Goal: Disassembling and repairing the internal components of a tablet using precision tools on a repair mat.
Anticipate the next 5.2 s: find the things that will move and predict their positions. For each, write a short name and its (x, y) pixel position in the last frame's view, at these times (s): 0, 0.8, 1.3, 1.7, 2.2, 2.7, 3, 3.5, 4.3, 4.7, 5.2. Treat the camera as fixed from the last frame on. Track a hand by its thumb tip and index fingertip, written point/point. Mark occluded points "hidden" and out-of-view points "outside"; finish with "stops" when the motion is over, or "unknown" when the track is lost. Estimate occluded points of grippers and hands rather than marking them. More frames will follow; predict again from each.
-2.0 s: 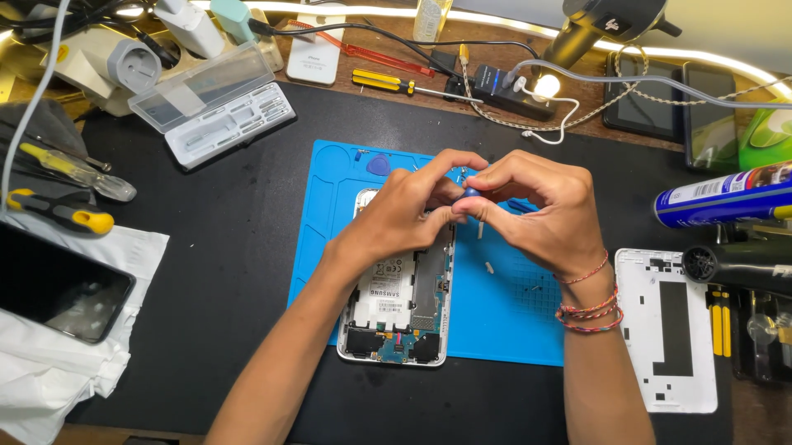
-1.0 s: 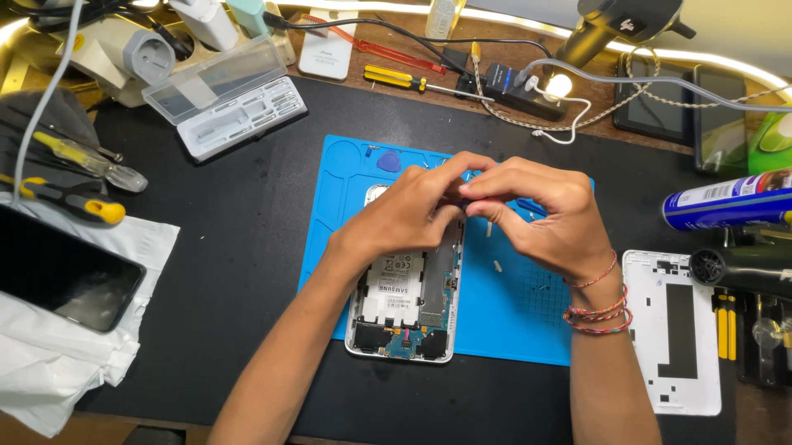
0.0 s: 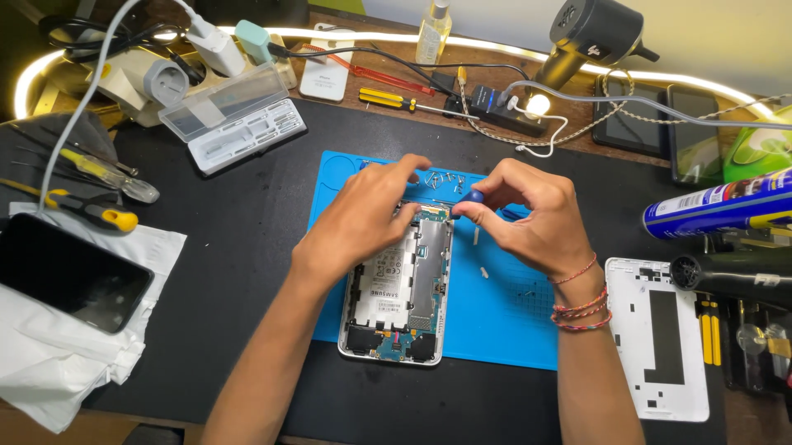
opened white tablet with exposed internals: (397, 282) (407, 295) (394, 299) (392, 299) (396, 296) (397, 287) stops
blue precision screwdriver: (471, 201) (564, 310) (600, 329) (580, 315) (517, 298) stops
short white plastic side button: (484, 272) (484, 272) (484, 272) (484, 272) (484, 272) (489, 270) (491, 271) (486, 269) (463, 258) (460, 263) (454, 262)
left hand: (413, 209)/(429, 167) (471, 313)/(395, 221) (456, 338)/(408, 222) (455, 332)/(398, 225) (448, 301)/(393, 219) (399, 225)/(405, 200) (399, 228)/(402, 205) (397, 228)/(403, 214) (399, 229)/(404, 217) stops
right hand: (456, 207)/(476, 197) (588, 237)/(577, 230) (577, 249)/(559, 234) (525, 260)/(532, 247) (510, 256)/(521, 251) (500, 292)/(489, 281) (497, 287)/(493, 285) (484, 282)/(487, 286) (471, 274)/(459, 262) (461, 275)/(456, 266) (462, 279)/(453, 272)

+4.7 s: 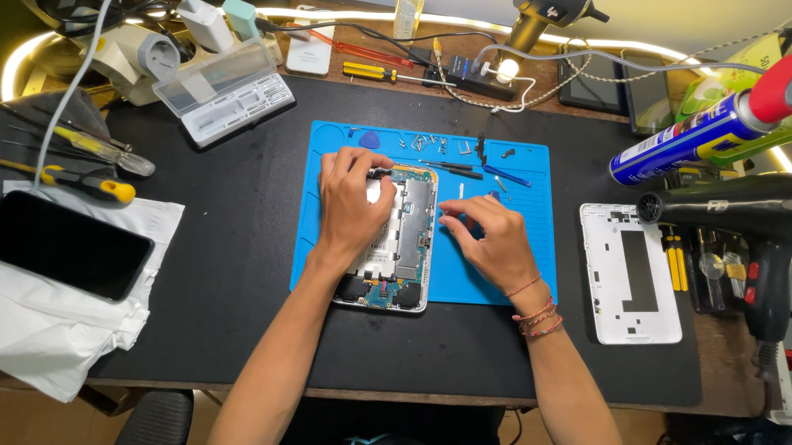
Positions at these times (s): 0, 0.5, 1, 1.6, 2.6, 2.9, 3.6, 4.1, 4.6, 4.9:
short white plastic side button: (442, 213) (437, 212) (441, 215) (438, 224) (436, 219) (432, 227) (436, 223) stops
left hand: (384, 181)/(388, 169) (385, 184)/(389, 172) (385, 184)/(389, 171) (385, 183)/(388, 171) (385, 184)/(388, 171) (386, 184)/(388, 171) (386, 185)/(388, 171) (385, 185)/(389, 171) (427, 217)/(431, 214) (431, 213)/(429, 214)
right hand: (443, 213)/(438, 205) (444, 218)/(435, 211) (445, 218)/(437, 211) (441, 228)/(438, 219) (442, 218)/(434, 215) (436, 228)/(432, 221) (439, 222)/(438, 223) (442, 216)/(441, 217) (442, 217)/(444, 208) (438, 222)/(436, 213)

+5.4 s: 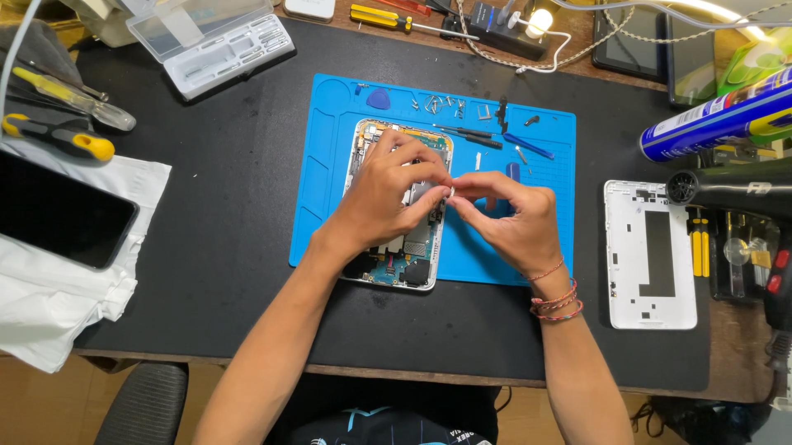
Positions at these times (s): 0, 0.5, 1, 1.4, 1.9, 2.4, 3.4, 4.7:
short white plastic side button: (450, 193) (448, 195) (442, 198) (442, 197) (442, 195) (445, 192) (444, 197) (434, 190)
left hand: (448, 187)/(447, 187) (412, 160)/(427, 160) (407, 159)/(420, 158) (408, 159)/(420, 158) (408, 159)/(421, 157) (405, 157)/(420, 156) (290, 132)/(315, 101) (262, 117)/(280, 96)

